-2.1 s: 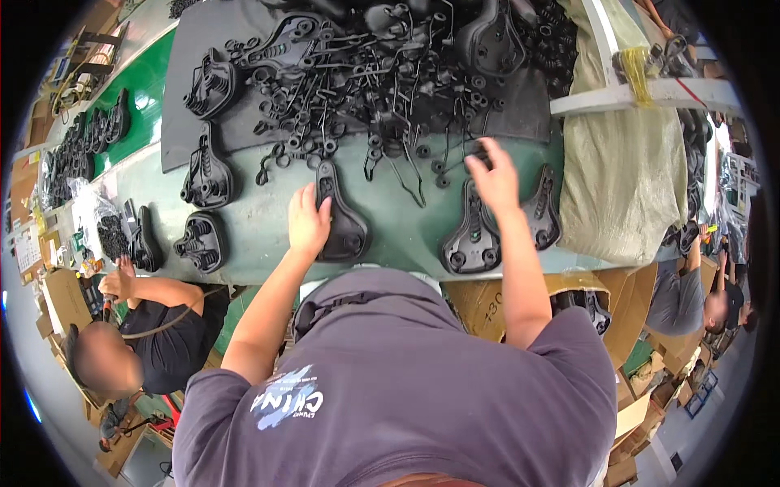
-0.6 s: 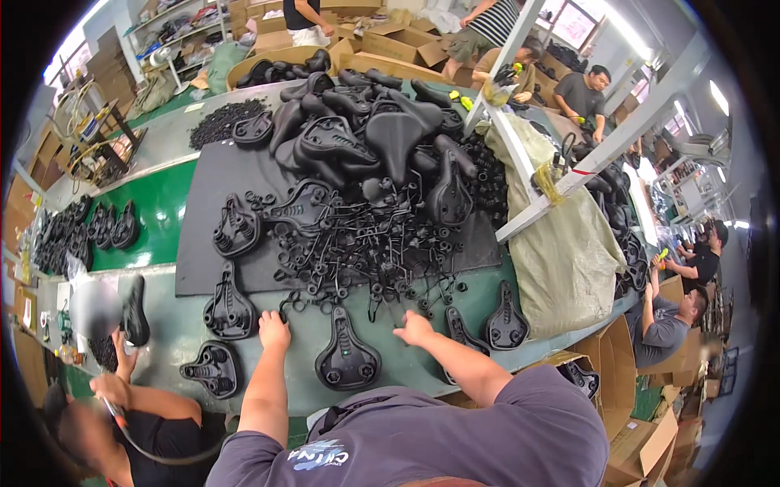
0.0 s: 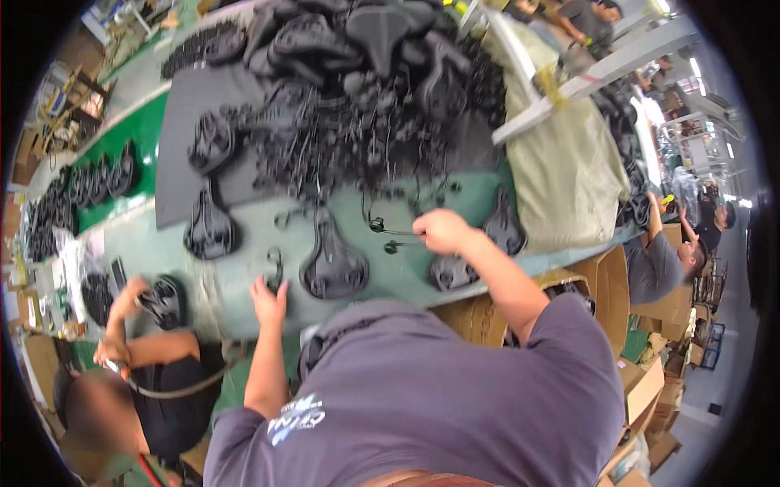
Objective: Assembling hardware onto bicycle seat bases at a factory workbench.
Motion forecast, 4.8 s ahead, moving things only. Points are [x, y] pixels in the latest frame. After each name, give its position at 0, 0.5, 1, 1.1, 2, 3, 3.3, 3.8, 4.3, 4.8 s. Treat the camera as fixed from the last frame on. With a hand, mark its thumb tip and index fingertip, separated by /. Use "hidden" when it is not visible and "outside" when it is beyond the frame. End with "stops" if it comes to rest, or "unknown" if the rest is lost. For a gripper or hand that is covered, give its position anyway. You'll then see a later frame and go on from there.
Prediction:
black bicycle seat base: [333, 262] [333, 262] [333, 268] [333, 266] [329, 258] [208, 301] stops
black bicycle seat base: [453, 269] [453, 269] [453, 269] [453, 269] [453, 269] [339, 270] [335, 271] [344, 250] [342, 255] [340, 257]
black double-ring bracket: [274, 269] [307, 282] [321, 289] [322, 288] hidden hidden hidden hidden hidden hidden
black wire seat rail: [397, 234] [384, 266] [350, 240] [339, 238] [326, 248] [202, 300] stops
black coil spring: hidden hidden hidden hidden hidden hidden hidden hidden [470, 101] [467, 139]
left hand: [279, 287]/[256, 279] [307, 289]/[298, 271] [322, 298]/[317, 278] [322, 297]/[317, 278] [316, 248]/[308, 249] [286, 272]/[280, 270] [320, 259]/[303, 253] [326, 250]/[310, 240] [323, 252]/[306, 243] [324, 243]/[308, 236]
right hand: [421, 239]/[419, 239] [388, 279]/[400, 245] [335, 222]/[340, 238] [326, 226]/[333, 236] [323, 261]/[331, 232] [343, 263]/[348, 256] [429, 183]/[432, 171] [464, 112]/[483, 92] [456, 111]/[467, 92] [459, 137]/[466, 131]

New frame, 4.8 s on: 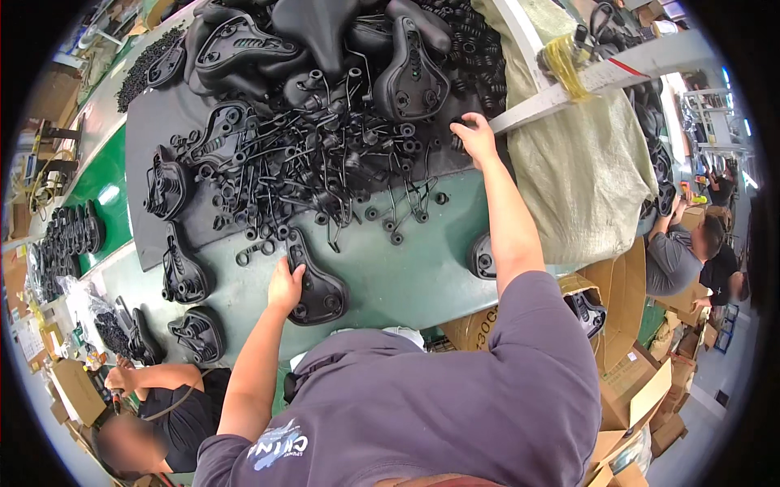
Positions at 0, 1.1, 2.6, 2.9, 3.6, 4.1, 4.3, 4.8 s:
black bicycle seat base: [483, 256] [483, 256] [427, 277] [424, 279] [424, 281] [422, 276] [430, 267] [458, 251]
black coil spring: [463, 131] [298, 307] stops
black coil spring: [463, 131] [339, 299] [330, 301] stops
black coil spring: [461, 139] [346, 311] [406, 312] [402, 319] [407, 299] [411, 292] [413, 290] [428, 286]
black coil spring: [461, 139] [350, 313] [420, 317] [421, 318] [427, 308] [434, 304] [445, 286] [459, 280]
left hand: [301, 266]/[285, 256] [304, 314]/[294, 298] [394, 328]/[396, 304] [401, 317]/[397, 295] [401, 294]/[396, 273] [409, 286]/[406, 276] [411, 285]/[411, 273] [287, 277]/[280, 264]
right hand: [453, 128]/[463, 118] [335, 287]/[333, 292] [407, 295]/[403, 300] [422, 297]/[404, 295] [413, 303]/[414, 294] [430, 310]/[435, 294] [450, 293]/[449, 275] [421, 258]/[422, 245]

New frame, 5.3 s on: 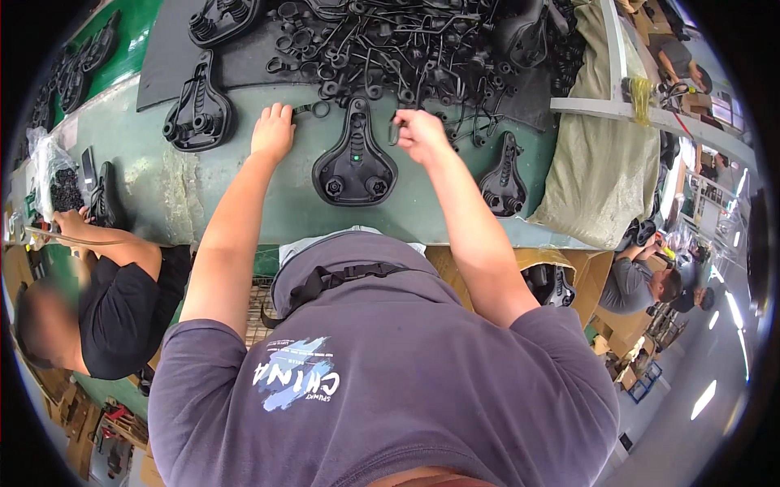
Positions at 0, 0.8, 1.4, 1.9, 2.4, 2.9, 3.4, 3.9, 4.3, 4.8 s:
black bicycle seat base: [355, 164] [355, 164] [360, 171] [360, 163] [366, 160] [263, 202] [116, 200] stops
black bicycle seat base: [503, 183] [503, 183] [503, 183] [503, 183] [503, 183] [506, 186] [399, 185] [361, 174] stops
black double-ring bracket: [308, 110] [271, 152] [333, 181] [339, 175] hidden hidden hidden hidden hidden hidden
black double-ring bracket: hidden hidden hidden hidden hidden hidden [281, 67] [281, 72] [291, 141] [275, 158]
black wire seat rail: [401, 119] [429, 195] [408, 182] [356, 150] [361, 139] [257, 193] [176, 179] hidden hidden hidden
black wire seat rail: hidden hidden hidden hidden hidden hidden hidden hidden [351, 76] [463, 121]
black coil spring: [492, 201] [492, 201] [492, 201] [492, 201] [492, 201] [498, 203] [377, 198] [340, 194] stops
black coil spring: [514, 205] [514, 205] [514, 205] [514, 205] [514, 205] [462, 208] [406, 213] [383, 198] stops
left hand: [290, 129]/[288, 109] [276, 167]/[258, 156] [334, 196]/[339, 172] [339, 187]/[333, 159] [350, 128]/[334, 125] [230, 207]/[225, 202] [255, 170]/[250, 166] [272, 83]/[273, 63] [285, 159]/[279, 147] [280, 181]/[268, 171]
right hand: [398, 109]/[400, 117] [443, 188]/[435, 182] [391, 170]/[402, 160] [341, 146]/[371, 119] [352, 144]/[374, 121] [514, 182]/[529, 178] [424, 200]/[430, 189] [382, 133]/[386, 125] [335, 72]/[333, 84] [476, 117]/[478, 133]

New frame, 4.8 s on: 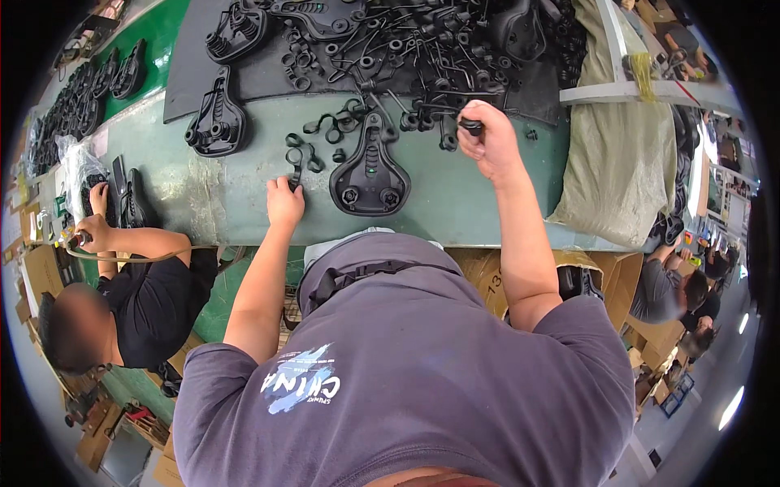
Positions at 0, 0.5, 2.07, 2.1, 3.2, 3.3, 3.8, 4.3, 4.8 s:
black bicycle seat base: [369, 175] [369, 175] [369, 175] [369, 175] [374, 180] [374, 180] [371, 176] [377, 164] [337, 198]
black double-ring bracket: [294, 168] [295, 169] [339, 180] [341, 188] [353, 192] [353, 192] [354, 186] hidden hidden
black wire seat rail: [453, 112] [611, 82] [548, 155] [564, 160] [447, 185] [436, 181] [370, 165] [377, 148] [332, 194]
left hand: [298, 189]/[286, 180] [297, 190]/[286, 180] [327, 200]/[320, 176] [332, 201]/[326, 177] [352, 208]/[354, 185] [351, 207]/[354, 185] [358, 202]/[352, 173] [370, 150]/[355, 145] [310, 208]/[302, 194]
right hand: [466, 108]/[470, 122] [624, 91]/[610, 103] [526, 134]/[522, 121] [539, 134]/[536, 119] [441, 194]/[473, 170] [433, 182]/[458, 160] [359, 163]/[383, 138] [368, 160]/[390, 136] [451, 155]/[466, 160]

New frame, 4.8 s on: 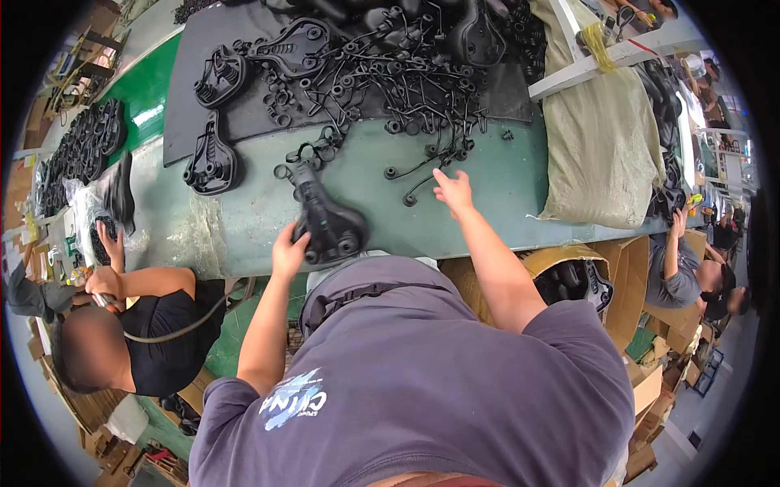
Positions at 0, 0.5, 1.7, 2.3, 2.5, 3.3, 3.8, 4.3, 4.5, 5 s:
black bicycle seat base: [327, 222] [232, 211] stops
black bicycle seat base: [292, 49] [292, 49] [300, 39] [263, 72] [294, 135] [324, 239] [324, 233] [334, 214] [323, 208] [323, 208]
black bicycle seat base: [479, 39] [479, 39] [479, 39] [530, 18] [531, 40] [483, 210] [490, 198] stops
black bicycle seat base: hidden hidden [481, 5] [521, 58] [532, 107] [335, 192] [335, 193] [417, 205] stops
black wire seat rail: [324, 219] [230, 211] stops
left hand: [305, 235]/[297, 223] [251, 247]/[255, 247] [295, 71]/[285, 87] [241, 114]/[229, 109] [261, 168]/[255, 156] [289, 228]/[283, 222] [290, 224]/[286, 216] [312, 208]/[302, 204] [322, 175]/[291, 161] [310, 156]/[301, 133]
right hand: [434, 170]/[451, 173] [451, 115]/[450, 124] [476, 19]/[502, 4] [536, 49]/[545, 38] [565, 98]/[572, 72] [465, 174]/[488, 160] [365, 239]/[357, 205] [404, 220]/[413, 212] [457, 122]/[460, 117] [472, 63]/[479, 47]

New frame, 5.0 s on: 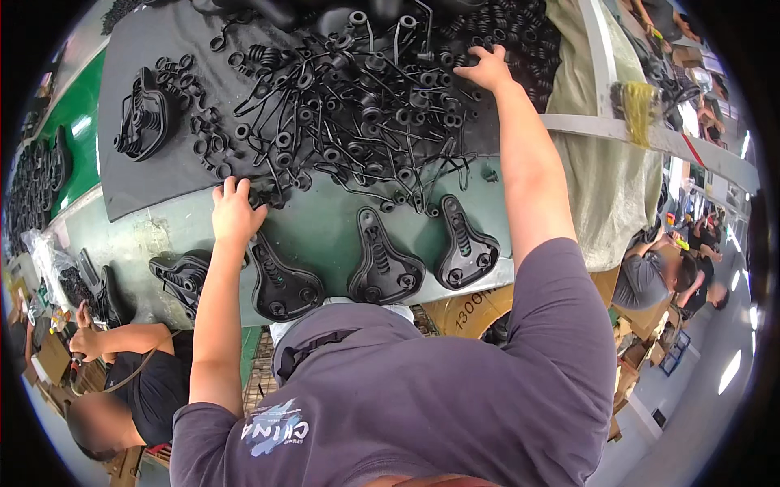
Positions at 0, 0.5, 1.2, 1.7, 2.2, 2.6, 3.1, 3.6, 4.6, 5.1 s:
black double-ring bracket: [235, 246] [235, 246] [235, 246] [235, 246] [231, 237] [245, 237] [238, 266] [241, 273] [279, 298] [282, 299]
black wire seat rail: hidden hidden hidden hidden hidden [317, 100] [344, 46] [406, 93] [370, 248] [286, 235]
black coil spring: [480, 57] [504, 101] [259, 311] [272, 314] [271, 307] [271, 307] [271, 307] [271, 307] hidden hidden
black coil spring: [485, 57] [508, 102] [308, 278] [309, 294] [312, 285] stops
left hand: [259, 208]/[244, 180] [211, 176]/[191, 156] [268, 302]/[255, 285] [286, 315]/[286, 307] [248, 246]/[229, 246] [251, 258]/[240, 251] [239, 278]/[243, 271] [235, 273]/[241, 249] [289, 302]/[278, 286] [288, 303]/[280, 285]
right hand: [460, 71]/[473, 48] [482, 101]/[500, 97] [304, 283]/[304, 259] [316, 296]/[309, 286] [308, 210]/[307, 193] [311, 101]/[342, 87] [358, 45]/[370, 50] [395, 107]/[393, 101] [373, 272]/[377, 235] [265, 229]/[276, 234]

